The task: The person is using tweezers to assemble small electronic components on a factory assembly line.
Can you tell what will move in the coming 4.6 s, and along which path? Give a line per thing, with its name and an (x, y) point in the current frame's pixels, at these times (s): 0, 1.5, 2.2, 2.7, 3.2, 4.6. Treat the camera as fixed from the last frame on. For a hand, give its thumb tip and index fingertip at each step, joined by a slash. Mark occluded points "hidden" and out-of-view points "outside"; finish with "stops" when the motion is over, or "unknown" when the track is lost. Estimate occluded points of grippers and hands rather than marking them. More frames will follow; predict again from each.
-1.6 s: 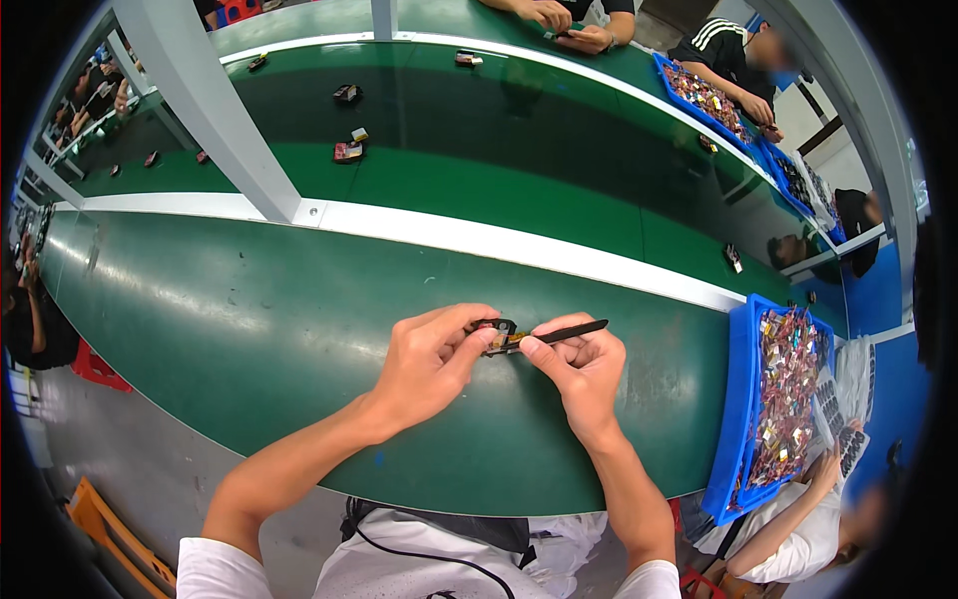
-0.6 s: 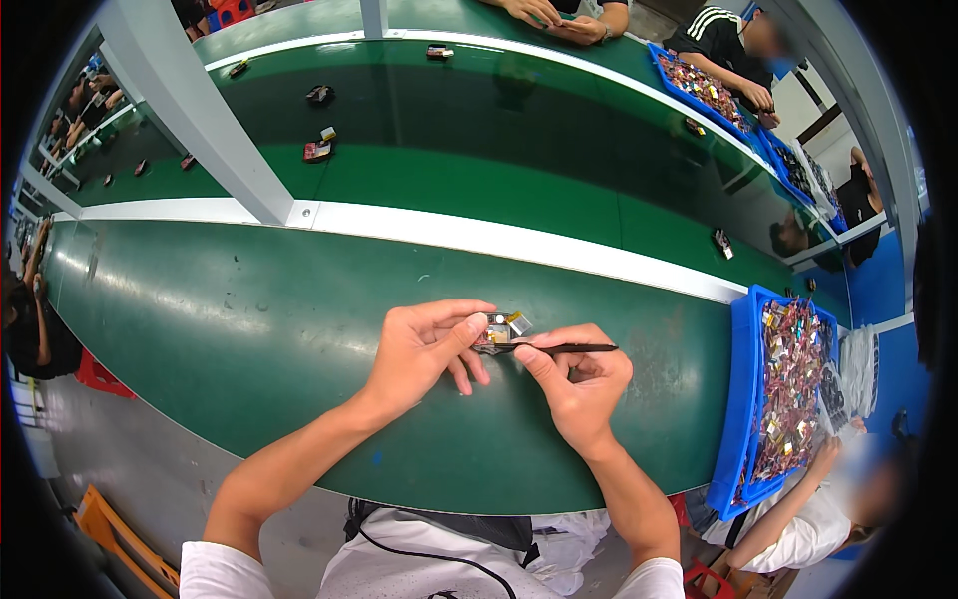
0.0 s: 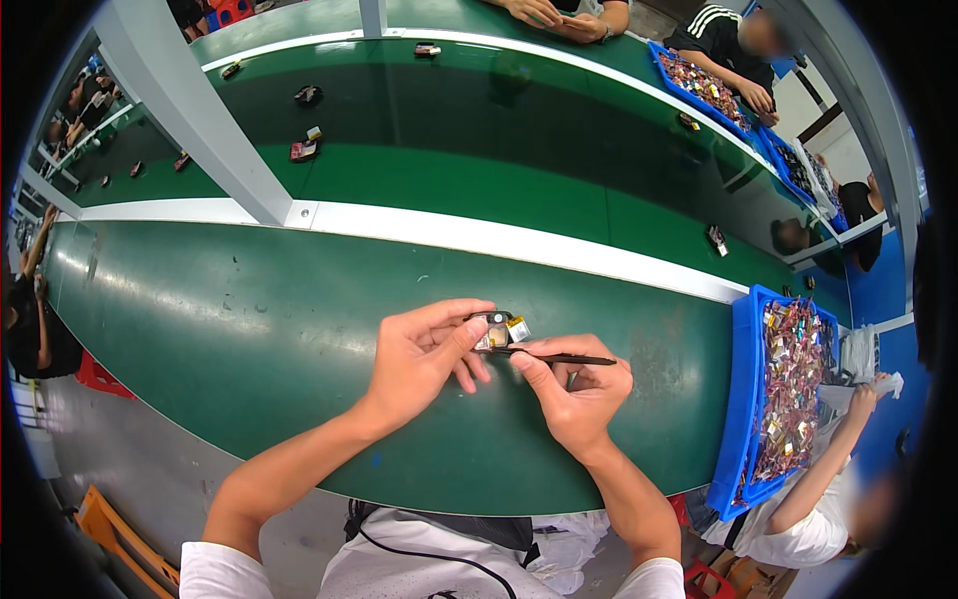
black tweezers: (557, 358) (545, 365) (546, 380) (527, 385) (530, 339) (530, 336)
small black casing with circuit board and battery: (495, 331) (491, 338) (493, 342) (486, 339) (408, 158) (350, 145)
small black casing with circuit board and battery: (717, 240) (717, 240) (717, 240) (717, 240) (717, 240) (617, 258)
left hand: (479, 324)/(491, 309) (475, 319)/(489, 316) (486, 333)/(494, 320) (479, 339)/(484, 325) (401, 152)/(400, 149) (538, 218)/(530, 218)
right hand: (519, 351)/(533, 347) (505, 363)/(520, 353) (509, 364)/(515, 367) (495, 366)/(498, 368) (509, 336)/(521, 330) (507, 335)/(521, 328)

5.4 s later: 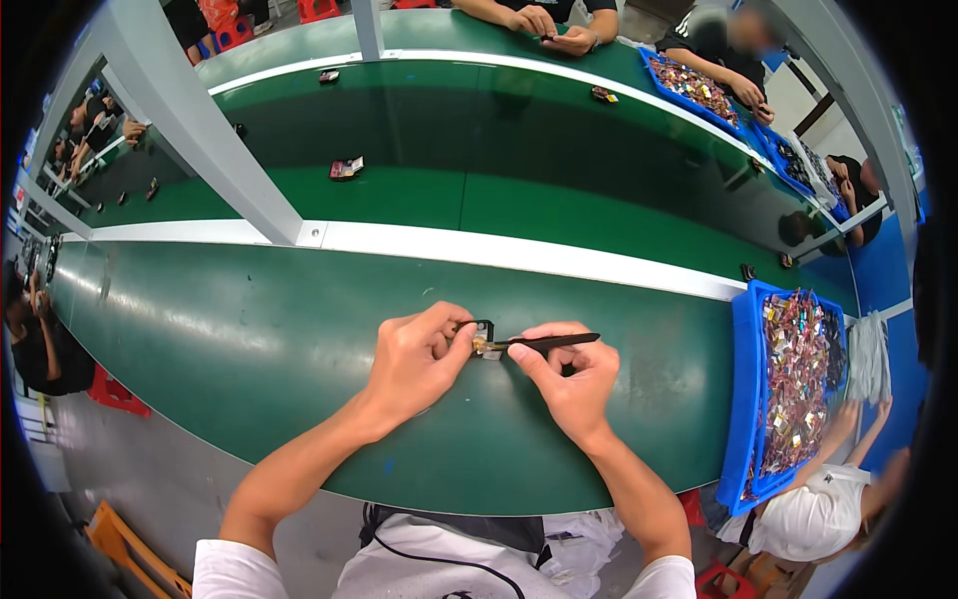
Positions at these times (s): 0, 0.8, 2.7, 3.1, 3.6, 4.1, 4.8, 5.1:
black tweezers: (546, 341) (548, 338) (558, 349) (554, 357) (550, 361) (549, 361) (544, 363) (543, 367)
left hand: (467, 329)/(463, 324) (479, 340)/(482, 325) (480, 325)/(492, 328) (482, 332)/(490, 326) (481, 330)/(491, 328) (478, 322)/(487, 326) (478, 327)/(481, 329) (479, 328)/(483, 332)
right hand: (516, 345)/(527, 334) (518, 345)/(524, 336) (525, 352)/(536, 345) (518, 358)/(531, 351) (515, 362)/(528, 354) (515, 359)/(525, 353) (509, 365)/(518, 356) (508, 367)/(518, 362)

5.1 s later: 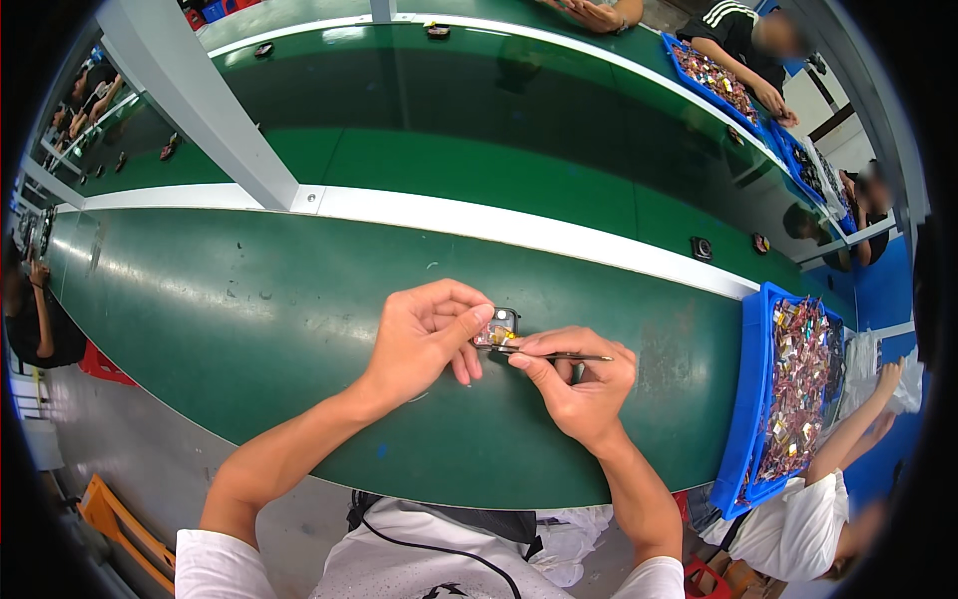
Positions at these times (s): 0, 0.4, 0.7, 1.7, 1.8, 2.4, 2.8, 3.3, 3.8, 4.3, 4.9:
black tweezers: (555, 355) (557, 364) (551, 371) (551, 376) (545, 382) (528, 351) (521, 339) (521, 341) (514, 337) (525, 343) (532, 347)
small black casing with circuit board and battery: (498, 328) (501, 331) (504, 332) (513, 329) (509, 329) (485, 212) (503, 103) (409, 130) stops
black square watch casing: (702, 247) (702, 247) (702, 247) (702, 247) (702, 247) (702, 247) (702, 247) (672, 231) (643, 238) (580, 255) (512, 274)
left hand: (488, 308)/(491, 313) (492, 322)/(496, 313) (493, 331)/(495, 316) (490, 323)/(494, 306) (489, 326)/(491, 306) (446, 198)/(439, 190) (474, 120)/(464, 92) (638, 231)/(619, 207) (624, 202)/(596, 203) (496, 193)/(522, 231) (482, 279)/(495, 244)
right hand: (518, 352)/(529, 349) (520, 354)/(527, 355) (519, 357)/(520, 358) (518, 357)/(521, 358) (514, 359)/(515, 361) (508, 343)/(521, 342) (505, 333)/(516, 328) (503, 337)/(514, 333) (497, 337)/(509, 331) (505, 341)/(517, 338) (509, 344)/(523, 339)

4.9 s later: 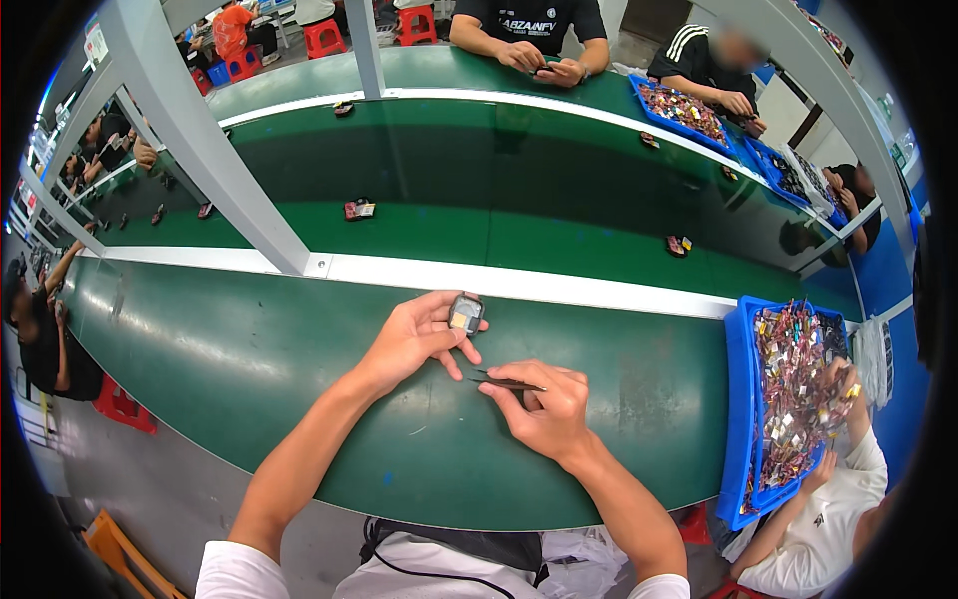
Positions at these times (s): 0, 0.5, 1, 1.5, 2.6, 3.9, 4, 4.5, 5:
black tweezers: (509, 383) (515, 345) (515, 343) (550, 327) hidden (715, 274) (682, 273) (575, 353) (561, 364)
black square watch casing: (465, 314) (504, 335) (526, 353) (546, 335) hidden hidden hidden hidden hidden
small black casing with circuit board and battery: (677, 246) (677, 246) (677, 246) (677, 246) (677, 246) (677, 246) (677, 246) (677, 246) (584, 230)
left hand: (463, 329)/(475, 299) (458, 347)/(473, 310) (475, 351)/(487, 325) (450, 307)/(478, 310) (465, 328)/(472, 306) (480, 337)/(490, 317) (485, 340)/(498, 321) (527, 246)/(529, 242) (568, 219)/(554, 223)
right hand: (489, 383)/(500, 377) (501, 350)/(486, 368) (497, 343)/(484, 366) (531, 321)/(507, 348) (837, 348)/(833, 350) (691, 271)/(697, 299) (659, 267)/(658, 304) (574, 326)/(544, 370) (566, 331)/(534, 378)

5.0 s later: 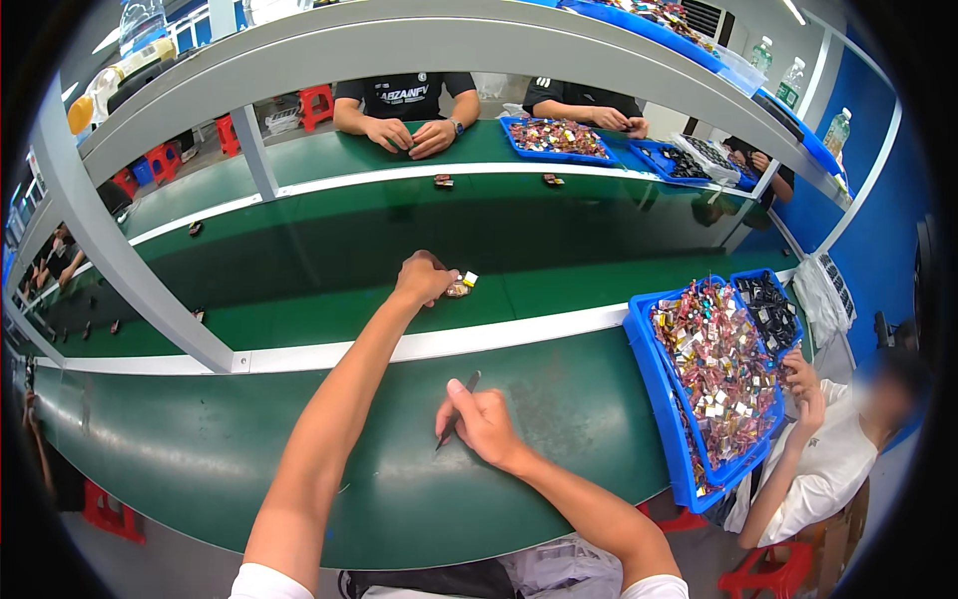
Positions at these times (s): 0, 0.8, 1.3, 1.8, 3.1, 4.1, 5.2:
black tweezers: (458, 410) (448, 373) (439, 429) (432, 435) (439, 431) (445, 417) (445, 420)
small black casing with circuit board and battery: (457, 285) (320, 412) (346, 412) (344, 410) (350, 413) (361, 419) (369, 425)
left hand: (452, 275)/(442, 282) (371, 406)/(374, 400) (382, 423)/(383, 411) (380, 422)/(378, 409) (381, 423)/(382, 407) (387, 429)/(390, 412) (385, 427)/(399, 418)
right hand: (452, 381)/(439, 428) (428, 377)/(422, 372) (415, 436)/(418, 425) (412, 440)/(413, 429) (416, 438)/(418, 425) (421, 429)/(424, 419) (426, 429)/(430, 418)

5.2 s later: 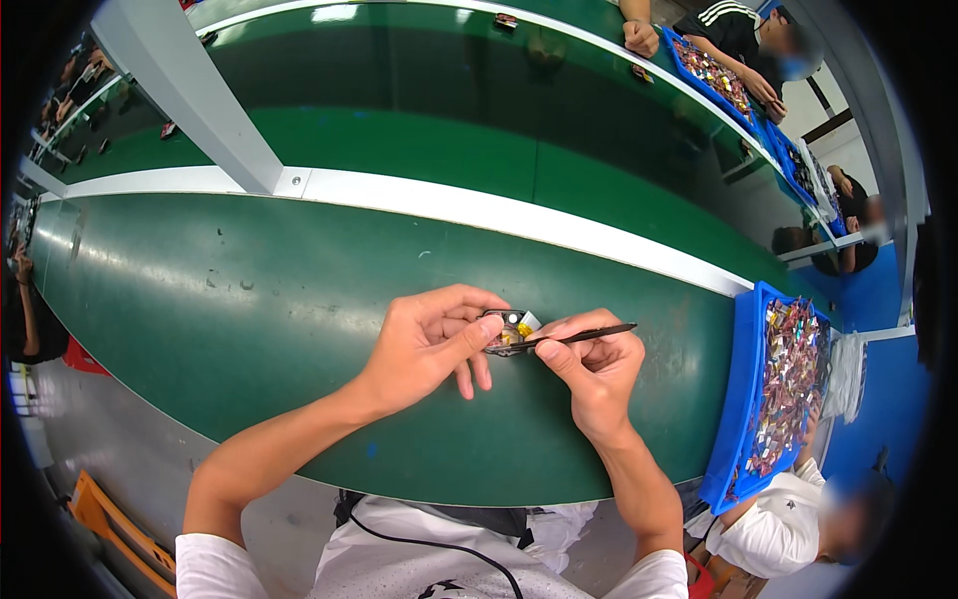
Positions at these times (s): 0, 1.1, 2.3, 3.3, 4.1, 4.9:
black tweezers: (573, 337) (569, 352) (560, 364) (552, 382) (540, 380) (546, 323)
small black casing with circuit board and battery: (507, 331) (505, 342) (499, 330) (498, 334) (494, 330) (436, 134)
left hand: (495, 324)/(508, 313) (491, 333)/(505, 321) (484, 317)/(496, 310) (496, 336)/(498, 319) (487, 326)/(490, 314) (428, 130)/(419, 120)
right hand: (543, 340)/(554, 328) (530, 355)/(539, 347) (518, 362)/(534, 351) (515, 365)/(517, 367) (510, 362)/(513, 364) (517, 320)/(529, 308)

